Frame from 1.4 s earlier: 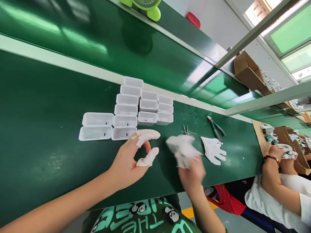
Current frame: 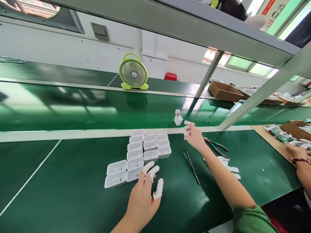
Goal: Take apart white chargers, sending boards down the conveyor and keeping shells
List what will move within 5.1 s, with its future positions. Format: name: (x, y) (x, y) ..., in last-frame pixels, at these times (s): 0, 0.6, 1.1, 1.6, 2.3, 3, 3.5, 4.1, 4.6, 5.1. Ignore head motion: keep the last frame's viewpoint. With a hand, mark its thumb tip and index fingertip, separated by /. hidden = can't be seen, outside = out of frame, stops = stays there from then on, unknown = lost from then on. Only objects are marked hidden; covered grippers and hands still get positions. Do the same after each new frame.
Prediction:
metal tweezers: (192, 168) (186, 153) (185, 150) (182, 151) (179, 151) (182, 149) stops
white plastic charger shell: (151, 156) (151, 156) (151, 156) (151, 156) (151, 156) (151, 156) (152, 162) (160, 173) (162, 176) (167, 179)
left hand: (157, 181)/(160, 170) (155, 180)/(154, 170) (156, 181)/(155, 173) (158, 182)/(155, 172) (156, 185)/(157, 176) (154, 181)/(153, 173) (157, 180)/(160, 169) (159, 184)/(165, 182) (161, 181)/(164, 175) (163, 189)/(166, 187)
right hand: (185, 133)/(184, 128) (195, 160)/(191, 159) (193, 157)/(188, 155) (193, 159)/(187, 157) (190, 159)/(183, 156) (189, 156)/(186, 155) (189, 156)/(185, 155) (190, 157)/(185, 154) (188, 155)/(188, 157) (191, 156)/(188, 156)

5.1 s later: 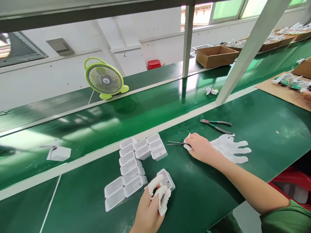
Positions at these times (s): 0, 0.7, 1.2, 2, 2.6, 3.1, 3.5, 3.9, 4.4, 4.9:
metal tweezers: (178, 143) (180, 144) (180, 144) (181, 141) (186, 147) (189, 138) (189, 132) (185, 130) (188, 126) (188, 126)
left hand: (162, 194)/(166, 189) (165, 189)/(164, 174) (167, 189)/(165, 171) (166, 188)/(162, 171) (166, 189)/(163, 173) (165, 189)/(164, 174) (166, 189)/(165, 174) stops
right hand: (189, 145)/(187, 147) (189, 111)/(190, 105) (183, 131)/(178, 127) (192, 142)/(190, 140) (194, 134)/(190, 129) (198, 129)/(197, 126) (200, 127)/(201, 127) (197, 129)/(197, 123) (195, 131)/(195, 123) (195, 131)/(194, 124)

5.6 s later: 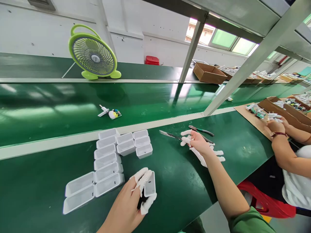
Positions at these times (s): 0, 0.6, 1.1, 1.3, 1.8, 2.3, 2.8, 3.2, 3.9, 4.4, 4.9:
metal tweezers: (173, 137) (171, 141) (184, 128) (182, 127) (173, 136) (177, 131) (173, 132) (178, 129) (173, 136) stops
circuit board with white plug cap: (229, 98) (229, 98) (229, 98) (229, 98) (229, 98) (229, 98) (229, 98) (229, 98) (229, 98) (188, 101) (186, 103)
left hand: (147, 190)/(151, 174) (147, 190)/(151, 173) (147, 190)/(151, 174) (147, 189)/(151, 173) (147, 190)/(151, 171) (147, 190)/(152, 171) (147, 190)/(152, 170) (147, 190)/(152, 171) (144, 192)/(150, 174) (145, 191)/(151, 174) (152, 195)/(157, 177)
right hand: (183, 137)/(182, 133) (181, 142)/(179, 138) (180, 138)/(180, 144) (182, 137)/(182, 143) (182, 137)/(185, 143) (183, 136)/(185, 142) (182, 135)/(183, 142) (185, 134)/(188, 141) (182, 117)/(183, 113) (180, 104)/(183, 103) (175, 105)/(178, 104)

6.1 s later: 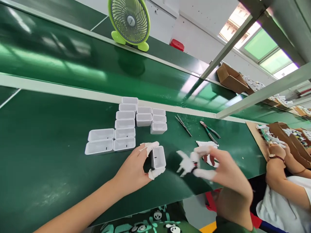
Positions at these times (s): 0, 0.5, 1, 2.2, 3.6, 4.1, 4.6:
white plastic charger shell: (158, 159) (160, 164) (158, 170) (158, 170) (156, 163) (154, 165) (159, 165)
circuit board with white plug cap: (190, 163) (183, 167) (180, 170) (175, 172) (173, 171) (172, 172) (184, 163)
left hand: (159, 165)/(158, 145) (160, 171)/(165, 149) (156, 172)/(167, 150) (158, 173)/(165, 150) (163, 179)/(164, 151) (160, 177)/(163, 153) (155, 170)/(159, 154)
right hand: (195, 168)/(195, 158) (174, 195)/(173, 155) (186, 181)/(174, 152) (178, 180)/(175, 149) (176, 189)/(174, 152) (176, 196)/(173, 154) (186, 181)/(180, 145)

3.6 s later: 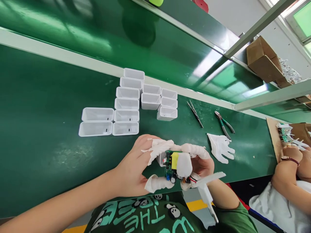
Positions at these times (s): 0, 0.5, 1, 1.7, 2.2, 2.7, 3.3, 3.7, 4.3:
white plastic charger shell: (163, 159) (161, 160) (164, 156) (165, 165) (165, 165) (165, 165) (166, 165) (169, 170) (167, 153)
circuit board with white plug cap: (181, 167) (179, 168) (194, 161) (187, 167) (184, 167) (184, 167) (177, 169) (175, 179) (160, 152)
left hand: (170, 178)/(174, 146) (166, 175)/(173, 149) (160, 161)/(166, 144) (164, 167)/(178, 147) (165, 167)/(180, 145) (166, 167)/(178, 147) (166, 169)/(178, 145) (170, 185)/(182, 145) (161, 148)/(163, 147)
right hand: (184, 191)/(186, 148) (182, 198)/(184, 150) (198, 187)/(197, 142) (192, 187)/(191, 148) (188, 187)/(188, 150) (187, 186)/(188, 149) (181, 188)/(184, 144) (176, 176)/(169, 161) (165, 159)/(164, 151)

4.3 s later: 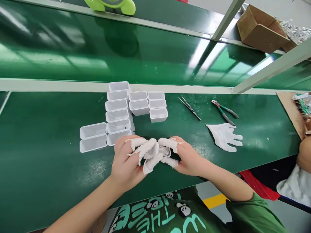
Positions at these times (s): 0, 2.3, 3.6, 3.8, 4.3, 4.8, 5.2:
white plastic charger shell: (162, 152) hidden (163, 145) (160, 149) (157, 154) (153, 162) (149, 168)
circuit board with white plug cap: (155, 153) hidden (171, 124) (165, 126) hidden hidden hidden
left hand: (154, 149)/(154, 148) (131, 149)/(139, 138) (156, 162)/(150, 137) (159, 163)/(152, 135) (160, 169)/(152, 135) unknown

